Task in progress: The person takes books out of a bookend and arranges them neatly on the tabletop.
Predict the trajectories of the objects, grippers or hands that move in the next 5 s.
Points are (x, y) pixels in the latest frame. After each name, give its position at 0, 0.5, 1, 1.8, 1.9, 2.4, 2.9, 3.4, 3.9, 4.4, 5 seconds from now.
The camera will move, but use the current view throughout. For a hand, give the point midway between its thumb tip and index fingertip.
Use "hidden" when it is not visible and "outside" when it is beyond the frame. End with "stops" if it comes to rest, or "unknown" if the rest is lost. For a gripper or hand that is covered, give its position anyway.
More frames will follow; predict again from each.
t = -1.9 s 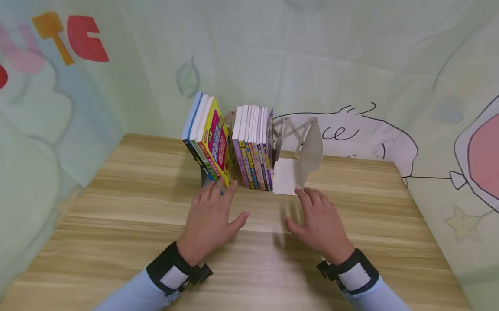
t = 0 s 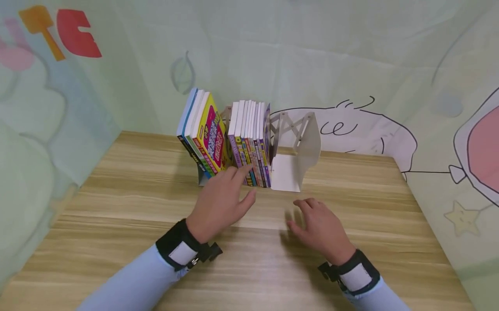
purple book with yellow title panel: (266, 144) (266, 144) (266, 144) (256, 139) (256, 139) (256, 141) (250, 141) (239, 144) (254, 164) (273, 194) (274, 201)
left hand: (245, 177) (258, 151) (257, 149) (259, 162) (259, 165) (257, 163) (246, 161) (236, 164) (240, 179) (248, 198) (249, 204)
right hand: (282, 211) (281, 214) (280, 214) (280, 214) (280, 214) (282, 214) (281, 215) (281, 214) (287, 204) (287, 198) (285, 208)

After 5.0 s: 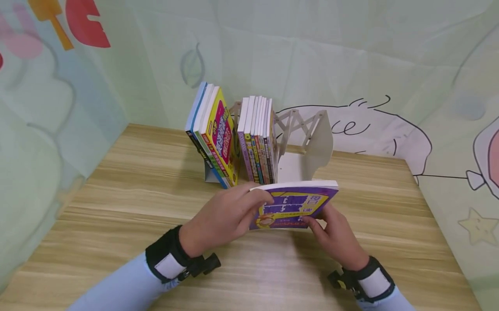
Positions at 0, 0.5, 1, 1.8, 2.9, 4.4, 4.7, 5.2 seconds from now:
purple book with yellow title panel: (292, 206) (293, 206) (309, 194) (350, 175) (367, 182) (353, 195) stops
left hand: (258, 204) (257, 203) (254, 199) (249, 203) (247, 206) (245, 212) stops
right hand: (294, 209) (298, 209) (314, 201) (355, 189) (378, 193) (367, 195) (364, 195) (363, 197)

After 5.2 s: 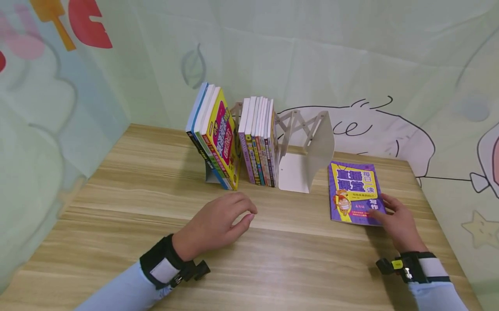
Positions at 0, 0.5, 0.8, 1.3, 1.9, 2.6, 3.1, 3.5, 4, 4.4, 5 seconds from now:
left hand: (245, 215) (244, 215) (244, 215) (246, 214) (248, 211) (249, 211) (250, 211) (250, 203) (255, 188) (262, 172) (266, 158)
right hand: (364, 199) (364, 199) (365, 199) (348, 197) (319, 200) (299, 208) (294, 214) stops

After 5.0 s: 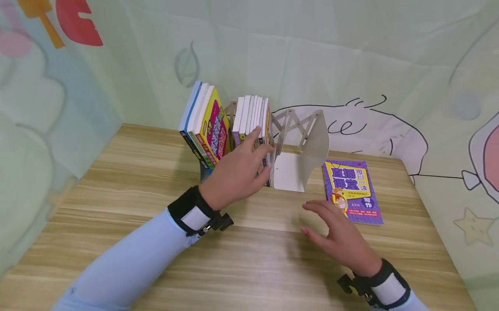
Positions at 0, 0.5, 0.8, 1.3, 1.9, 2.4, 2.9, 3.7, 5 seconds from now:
pale lilac book with red title banner and cartoon figures: (267, 136) (267, 132) (272, 135) (270, 138) (268, 142) (267, 144) (265, 152) (262, 158) (290, 197)
left hand: (261, 158) (263, 156) (268, 156) (264, 154) (264, 161) (255, 167) (250, 163) (239, 170) (256, 208)

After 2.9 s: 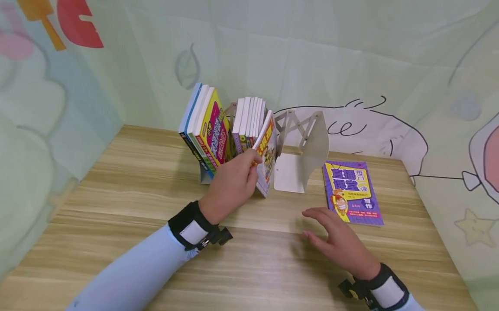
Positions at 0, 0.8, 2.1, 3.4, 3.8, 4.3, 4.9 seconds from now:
pale lilac book with red title banner and cartoon figures: (265, 153) (261, 160) (291, 198) (294, 214) (306, 199) (328, 184) (356, 171)
left hand: (250, 164) (239, 171) (256, 209) (256, 214) (251, 207) stops
right hand: (294, 221) (296, 222) (301, 208) (299, 221) (313, 211) (331, 201) (364, 189)

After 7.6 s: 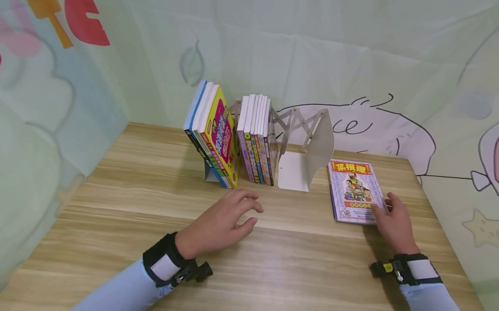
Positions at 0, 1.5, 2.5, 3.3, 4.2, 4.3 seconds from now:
left hand: (249, 216) (251, 206) (252, 201) (257, 163) (262, 148) (263, 150)
right hand: (372, 197) (300, 209) (290, 217) (295, 218) stops

